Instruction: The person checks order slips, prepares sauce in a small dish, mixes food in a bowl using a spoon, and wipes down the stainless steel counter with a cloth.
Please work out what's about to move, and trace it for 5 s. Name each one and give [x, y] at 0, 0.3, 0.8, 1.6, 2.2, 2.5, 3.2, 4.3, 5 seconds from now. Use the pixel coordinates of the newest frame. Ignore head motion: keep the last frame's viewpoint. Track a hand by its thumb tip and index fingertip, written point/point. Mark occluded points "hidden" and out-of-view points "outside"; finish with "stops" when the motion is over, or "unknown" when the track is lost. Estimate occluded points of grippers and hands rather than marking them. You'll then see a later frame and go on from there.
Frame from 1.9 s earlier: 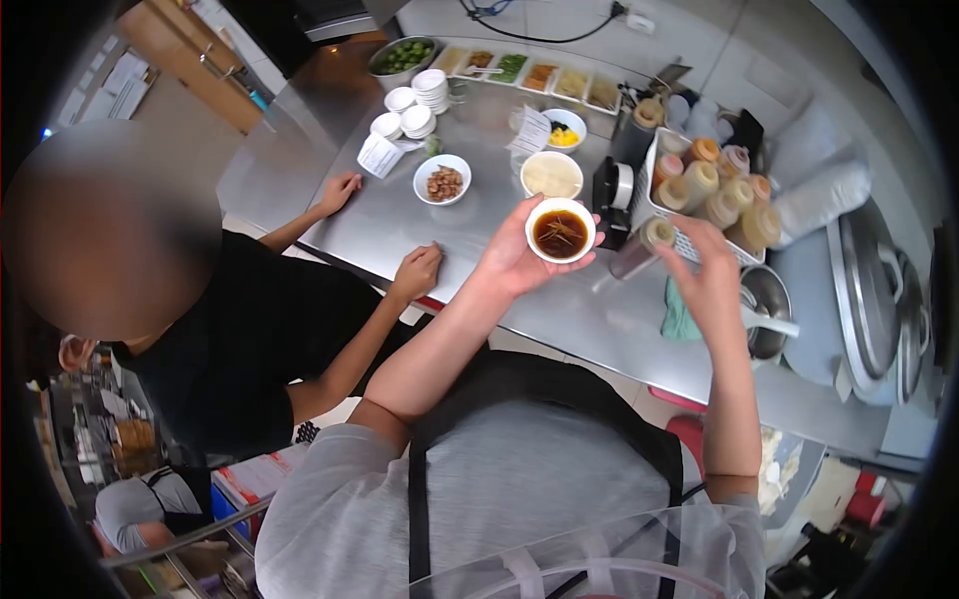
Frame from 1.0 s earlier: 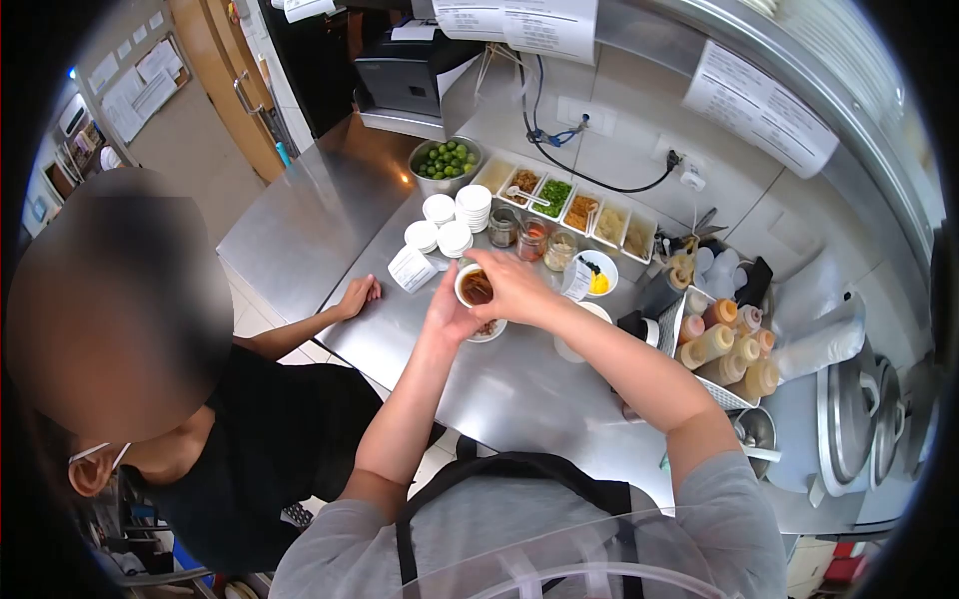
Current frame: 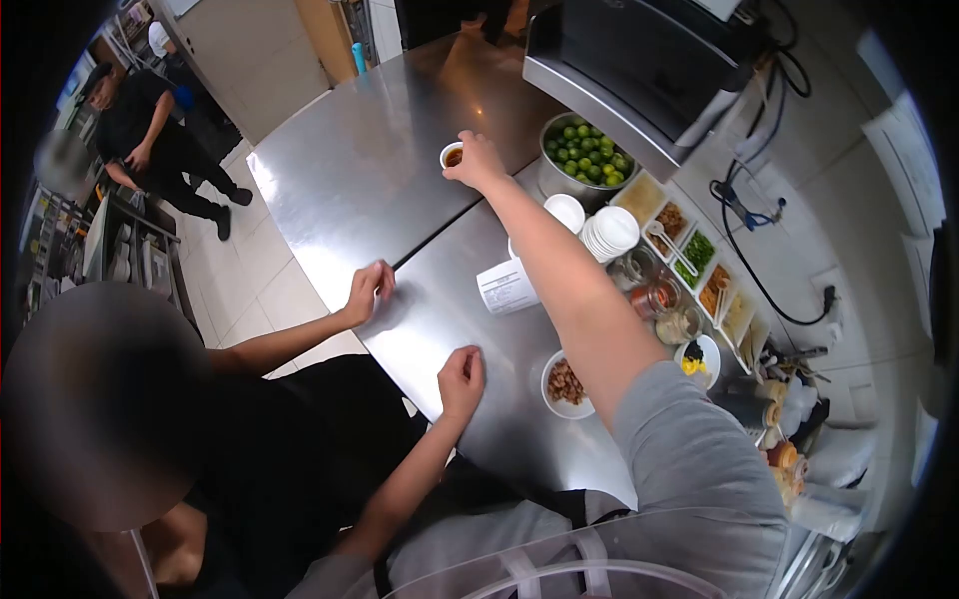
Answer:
green cloth: [696, 596] [696, 596] [696, 596] [696, 596] [692, 548] [693, 548] [691, 548] [692, 544] [697, 542]
left hand: [476, 354]/[475, 351] [477, 353]/[476, 351] [479, 354]/[477, 353] [675, 385]/[673, 364] unknown
right hand: [448, 175]/[462, 140] [451, 178]/[467, 147] [441, 210]/[451, 178] [726, 598]/outside [669, 554]/[687, 548] stops

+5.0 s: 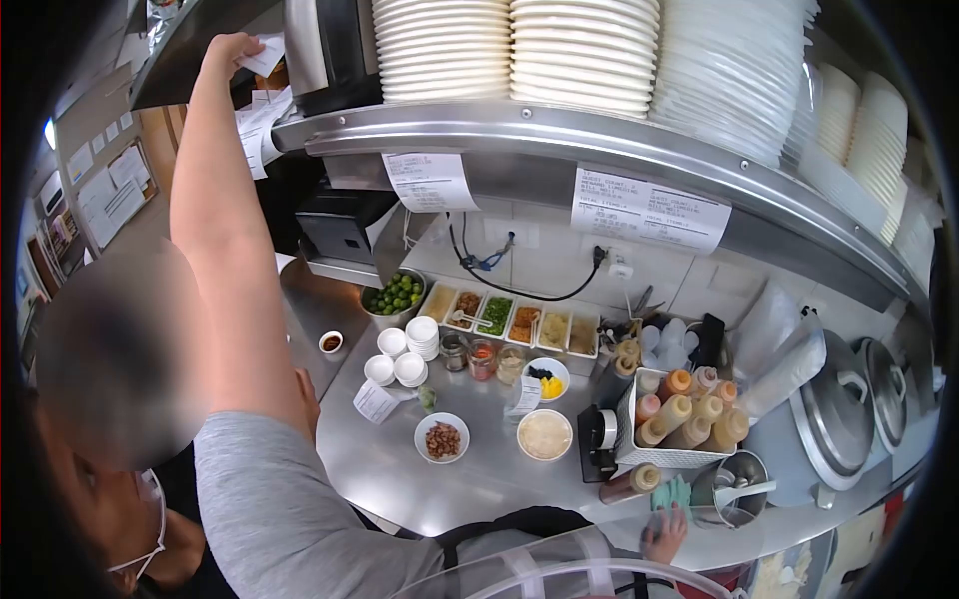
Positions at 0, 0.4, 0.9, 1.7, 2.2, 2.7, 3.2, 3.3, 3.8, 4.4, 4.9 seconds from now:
squeeze bottle of dark sauce: [631, 484] [631, 484] [631, 484] [631, 484] [635, 483] [612, 405] [600, 365] [593, 363] [592, 376] stops
green cloth: [670, 500] [671, 503] [640, 548] [676, 512] [689, 563] [661, 531] [671, 491] [670, 492] [651, 518] [658, 526] [658, 526]
white order slip: [611, 204] [611, 204] [611, 204] [611, 204] [611, 204] [611, 204] [611, 204] [611, 204] [611, 204] [545, 245] [486, 199]
white order slip: [688, 220] [688, 220] [688, 220] [688, 220] [688, 220] [688, 220] [688, 220] [688, 220] [688, 220] [688, 220] [671, 231]
left hand: [262, 48]/[259, 48] [247, 49]/[229, 45] [669, 544]/[683, 481] [645, 518]/[631, 471] [658, 490]/[648, 459] [647, 421]/[618, 394] [623, 376]/[599, 352] [615, 372]/[593, 349] [595, 345]/[573, 324] [528, 288]/[524, 247] [465, 231]/[458, 189]
right hand: [653, 526]/[663, 511] [652, 525]/[664, 510] [644, 536]/[647, 527] [657, 516]/[673, 497] [681, 578]/[681, 566] [644, 541]/[657, 521] [648, 504]/[663, 483] [648, 504]/[662, 484] [650, 509]/[653, 507] [699, 418]/[696, 403] [689, 276]/[688, 249]

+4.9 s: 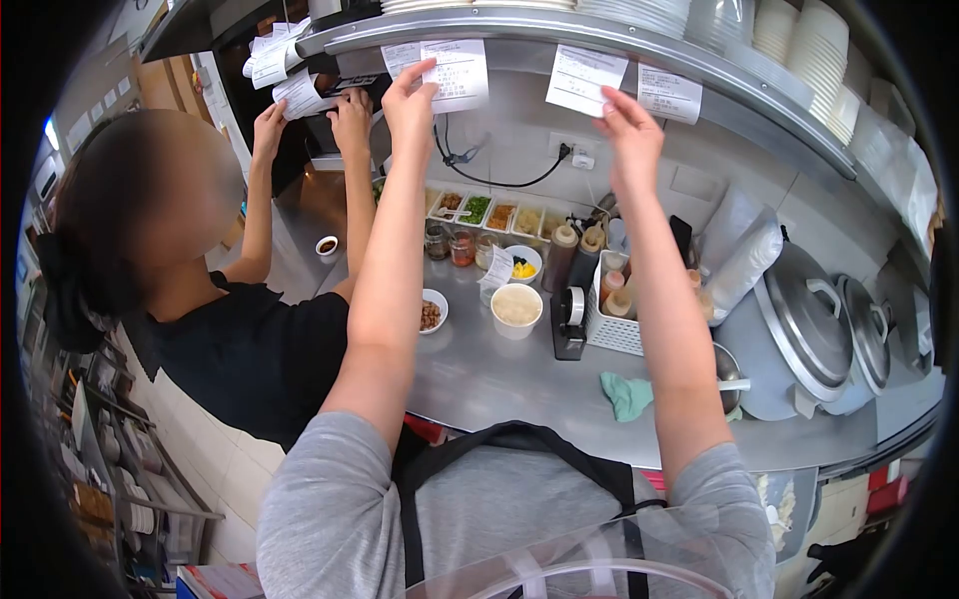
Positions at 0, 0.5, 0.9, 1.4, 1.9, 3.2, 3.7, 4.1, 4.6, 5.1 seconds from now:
green cloth: [626, 395] [626, 395] [626, 395] [626, 395] [626, 395] [755, 479] [633, 438] [543, 406] [453, 276] [459, 299]
white order slip: [586, 81] [508, 65] [506, 64] [506, 64] hidden hidden hidden hidden hidden hidden
white order slip: [670, 94] [670, 94] [668, 95] [558, 92] hidden hidden hidden hidden hidden hidden
left hand: [436, 87]/[432, 62] [418, 98]/[415, 83] [385, 80]/[379, 74] [390, 83]/[384, 68] [423, 135]/[417, 123] [509, 374]/[510, 371] [442, 354]/[440, 352] [456, 308]/[411, 288] [435, 340]/[398, 306] [444, 331]/[407, 296]
right hand: [600, 107]/[598, 90] [548, 74]/[543, 63] [684, 122]/[688, 116] [580, 123]/[574, 92] [617, 323]/[615, 315] [753, 477]/[756, 476] [617, 460]/[622, 436] [525, 435]/[527, 407] [441, 296]/[442, 279] [442, 327]/[445, 304]

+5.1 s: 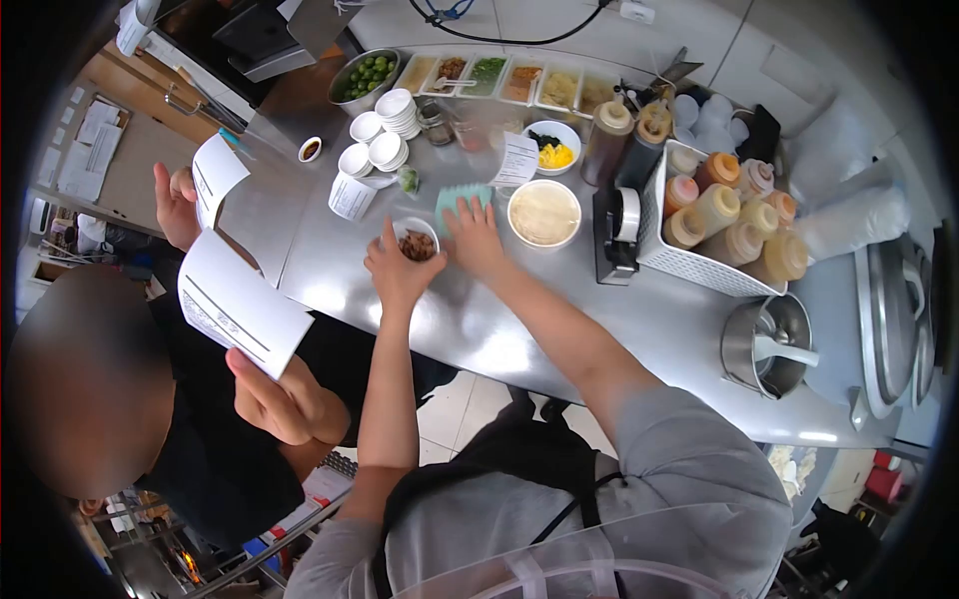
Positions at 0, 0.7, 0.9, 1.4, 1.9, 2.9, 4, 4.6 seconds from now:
green cloth: [463, 208] [695, 399] [611, 345] [398, 317] [684, 415] hidden hidden [560, 340]
white bowl of meat pieces: [414, 243] [468, 170] stops
left hand: [443, 259]/[387, 218] [499, 175]/[451, 141] [490, 177]/[445, 144] [450, 276]/[427, 246] [488, 342]/[479, 322] unknown
right hand: [446, 241]/[449, 211] [670, 419]/[690, 391] [585, 378]/[595, 342] [409, 342]/[390, 317] [669, 443]/[666, 422] [621, 405]/[642, 381] unknown

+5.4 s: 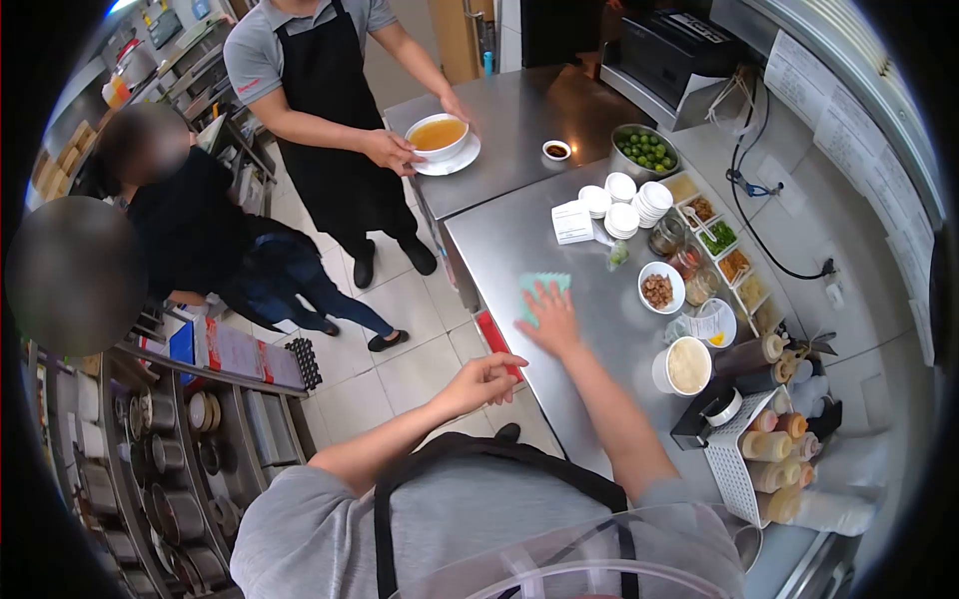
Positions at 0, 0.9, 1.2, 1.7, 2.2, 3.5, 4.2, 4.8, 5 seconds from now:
green cloth: [545, 298] [643, 427] stops
small white plastic spoon: [695, 219] [695, 219] [706, 228] [691, 216] [725, 233] [612, 161] [523, 118] hidden hidden
left hand: [514, 379]/[528, 366] [446, 388]/[450, 384] [371, 454]/[373, 454] [401, 472]/[400, 472] [398, 431]/[398, 429] [393, 444]/[394, 443] [389, 481]/[392, 482] [406, 409]/[408, 408] [430, 387]/[432, 387]
right hand: [521, 324]/[530, 292] [675, 379]/[688, 358] [714, 243]/[719, 230] [702, 224]/[706, 225] [736, 238]/[734, 236] [633, 175]/[630, 170] [533, 130]/[531, 123] [688, 205]/[692, 202] [634, 259]/[635, 255]

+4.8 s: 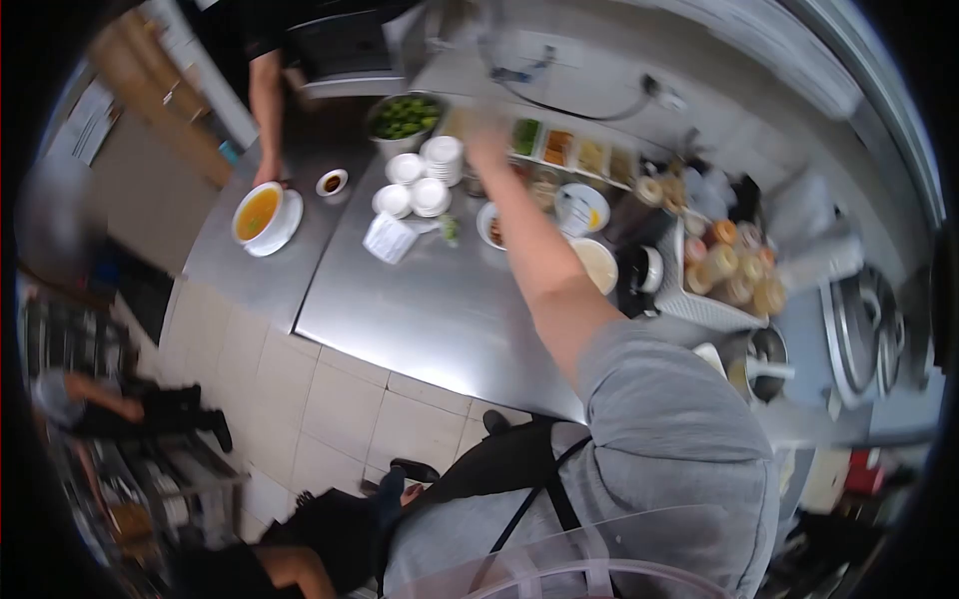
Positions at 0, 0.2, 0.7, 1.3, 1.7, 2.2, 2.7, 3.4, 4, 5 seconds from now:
square white bowl of fried rice: [709, 359] [709, 359] [709, 359] [689, 384] [670, 370] [666, 372] [671, 374] [670, 375] [669, 376] [676, 381]
metal spoon: hidden hidden hidden hidden hidden [775, 378] [709, 373] [684, 384] [692, 365] [690, 375]
left hand: [414, 484]/[416, 481] [413, 453]/[414, 452] [439, 423]/[439, 423] [671, 355]/[665, 355] [673, 336]/[674, 330] [647, 383]/[652, 370] [653, 402]/[653, 391] [647, 388]/[648, 385] [640, 385]/[643, 382] [620, 338]/[619, 333]
right hand: [474, 136]/[475, 130] [457, 240]/[455, 235] [672, 390]/[671, 382] [719, 413]/[713, 405] [761, 379]/[756, 378] [772, 394]/[771, 381] [703, 420]/[709, 400] [696, 423]/[694, 404] [709, 407]/[703, 389] [700, 421]/[702, 400]

